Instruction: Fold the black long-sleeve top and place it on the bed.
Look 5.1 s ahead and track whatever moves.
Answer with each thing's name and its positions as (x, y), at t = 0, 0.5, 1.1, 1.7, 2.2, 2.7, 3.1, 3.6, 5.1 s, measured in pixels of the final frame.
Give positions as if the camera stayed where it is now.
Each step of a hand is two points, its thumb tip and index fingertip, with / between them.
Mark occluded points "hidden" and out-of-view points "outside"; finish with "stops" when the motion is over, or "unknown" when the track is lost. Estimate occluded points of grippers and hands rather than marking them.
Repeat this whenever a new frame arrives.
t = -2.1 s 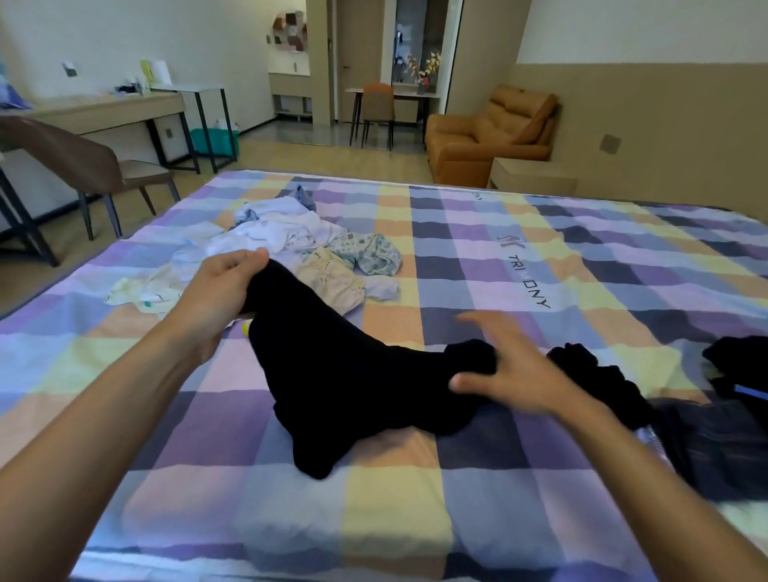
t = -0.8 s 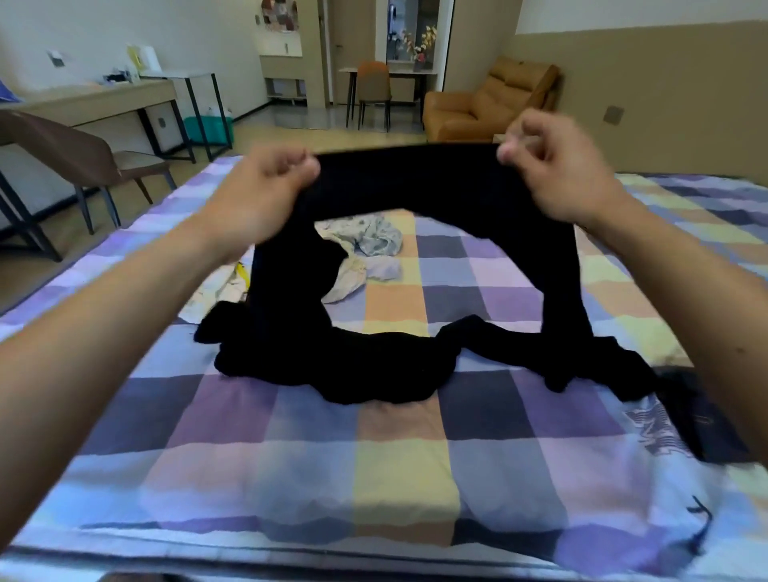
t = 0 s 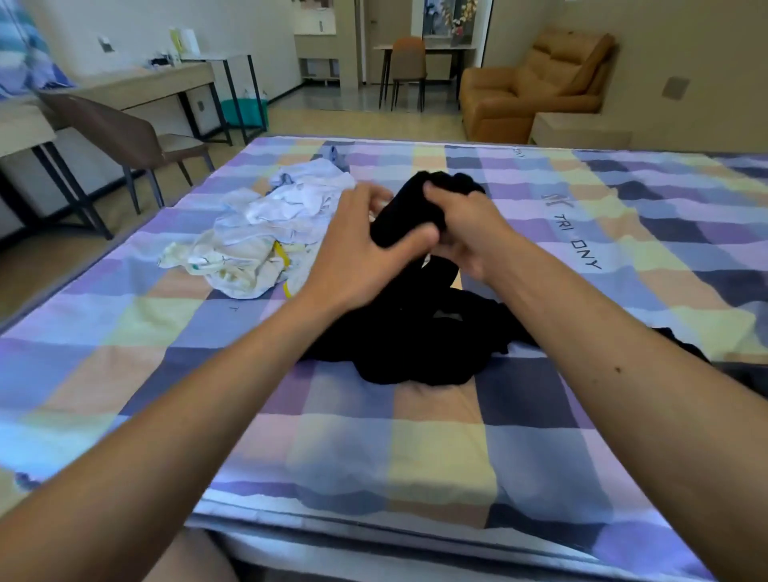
black long-sleeve top: (408, 306) (393, 254) (471, 135) (482, 82) (503, 133) (399, 173) (429, 158) outside (396, 328)
left hand: (428, 228)/(397, 208) (373, 132)/(381, 150) (374, 22)/(386, 13) outside outside outside outside outside (540, 323)/(520, 296)
right hand: (421, 186)/(420, 193) (522, 138)/(509, 182) outside outside outside (710, 54)/(683, 59) outside outside (595, 330)/(617, 317)

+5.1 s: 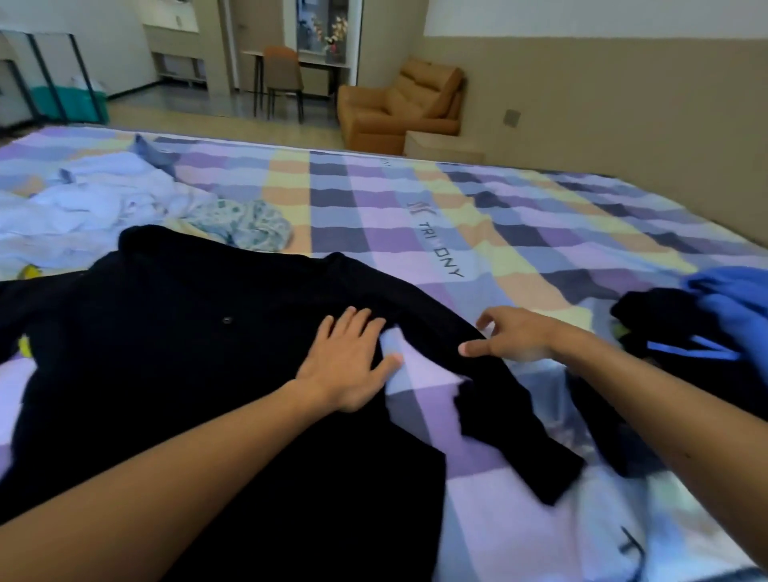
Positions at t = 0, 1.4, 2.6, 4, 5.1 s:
black long-sleeve top: (222, 378) (220, 389) (223, 458) (188, 390) (138, 446)
left hand: (401, 349)/(381, 316) (408, 344)/(394, 307) (113, 386)/(118, 435) outside outside
right hand: (459, 348)/(479, 329) (482, 303)/(487, 310) (349, 287)/(335, 282) outside outside

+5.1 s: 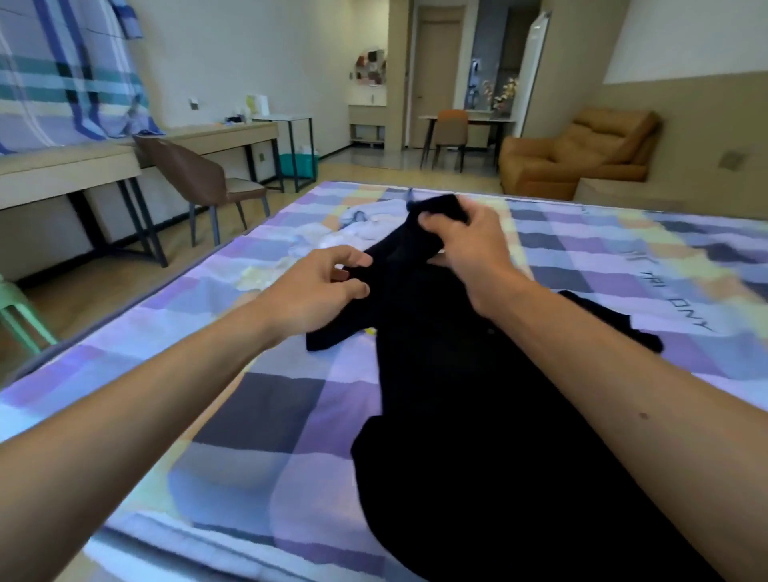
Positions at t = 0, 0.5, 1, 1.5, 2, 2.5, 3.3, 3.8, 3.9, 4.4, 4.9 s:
black long-sleeve top: (492, 402) (523, 430) (494, 402) (498, 405) (538, 456) (518, 484) (540, 427) (523, 432) (521, 428) (429, 415) (423, 413)
left hand: (362, 282)/(373, 261) (467, 369)/(467, 347) (444, 294)/(422, 245) (446, 305)/(438, 266) (433, 325)/(436, 321) (455, 375)/(417, 360) (561, 442)/(525, 370) (502, 340)/(493, 351) (444, 288)/(470, 323) (421, 357)/(392, 335) (398, 363)/(376, 367)
right hand: (421, 220)/(418, 212) (598, 400)/(620, 398) (561, 330)/(576, 279) (576, 328)/(575, 323) (658, 349)/(674, 343) (625, 415)/(612, 377) (622, 406)/(668, 426) (621, 390)/(616, 369) (574, 346)/(571, 319) (476, 397)/(472, 365) (466, 395)/(469, 352)

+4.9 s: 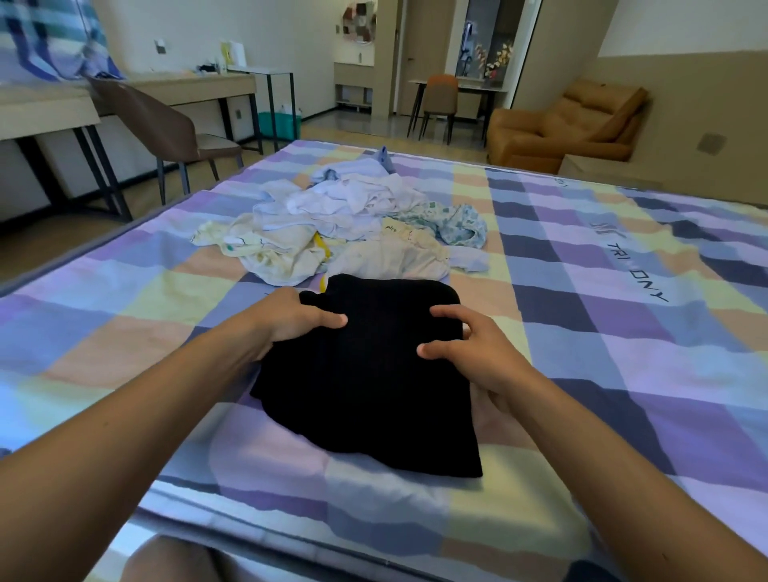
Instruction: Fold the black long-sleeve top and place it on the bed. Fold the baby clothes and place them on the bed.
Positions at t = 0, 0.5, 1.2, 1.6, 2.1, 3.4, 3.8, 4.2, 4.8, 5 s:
black long-sleeve top: (374, 370) (452, 389) outside outside outside hidden hidden hidden hidden hidden
cream bunny-print baby shorts: (384, 254) (384, 254) (384, 254) (384, 254) (384, 254) (384, 254) (366, 271) (470, 377) (573, 415) (573, 391)
left hand: (352, 319)/(330, 323) (402, 347)/(408, 333) outside outside outside (405, 303)/(398, 280) (380, 303)/(369, 302) (458, 380)/(460, 349) (641, 463)/(592, 360) (565, 415)/(550, 334)
right hand: (418, 352)/(426, 311) (502, 374)/(500, 307) outside outside outside (413, 294)/(421, 240) (404, 279)/(407, 270) (550, 367)/(568, 336) (574, 389)/(597, 410) (600, 407)/(592, 398)

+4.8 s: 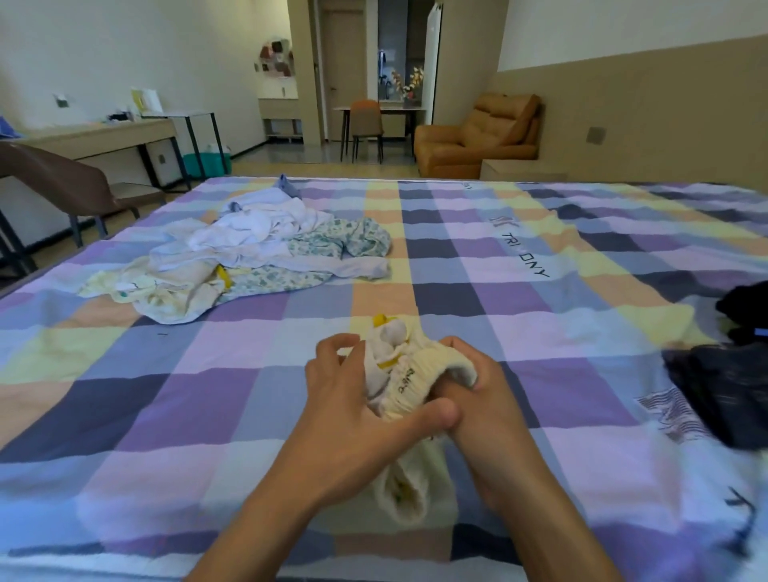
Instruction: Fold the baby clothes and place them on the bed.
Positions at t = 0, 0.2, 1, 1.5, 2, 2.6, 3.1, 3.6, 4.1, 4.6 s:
cream bunny-print baby shorts: (406, 390) (402, 369) (386, 349) (402, 321) (396, 329) (432, 317) (385, 196) (369, 224) (375, 155) (377, 195)
left hand: (450, 419)/(423, 338) (407, 393)/(384, 322) (337, 271)/(392, 289) (372, 282)/(389, 277) (353, 268)/(393, 282) (393, 319)/(352, 318) (415, 40)/(393, 114) (350, 134)/(362, 156) (368, 51)/(306, 128) (326, 4)/(298, 85)
right hand: (420, 368)/(425, 382) (427, 378)/(408, 371) (432, 302)/(409, 315) (446, 275)/(455, 303) (442, 285)/(409, 295) (458, 229)/(450, 262) (416, 83)/(476, 113) (498, 124)/(408, 202) (369, 1)/(411, 119) (454, 62)/(441, 75)

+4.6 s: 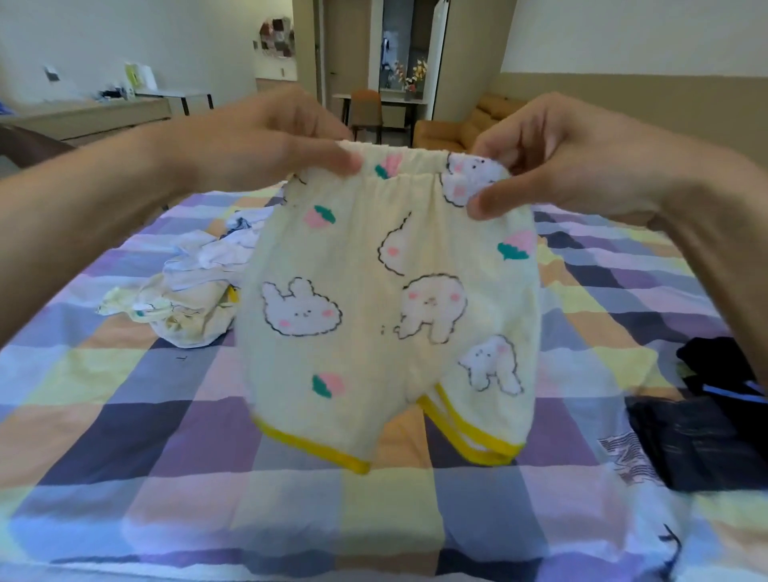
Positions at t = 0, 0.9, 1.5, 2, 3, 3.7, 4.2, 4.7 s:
cream bunny-print baby shorts: (396, 294) (385, 260) (386, 356) (394, 383) (408, 392) (401, 411) (426, 408) (708, 413)
left hand: (367, 155)/(335, 199) (348, 167)/(333, 179) (405, 316)/(380, 278) (390, 356)/(386, 302) (383, 380)/(370, 380) (367, 411)/(381, 390) (399, 417)/(407, 395) (673, 430)/(687, 411)
right hand: (467, 210)/(456, 214) (456, 203)/(481, 228) (437, 274)/(429, 238) (402, 326)/(402, 302) (435, 394)/(438, 391) (411, 429)/(409, 386) (461, 433)/(444, 398) outside/(741, 393)

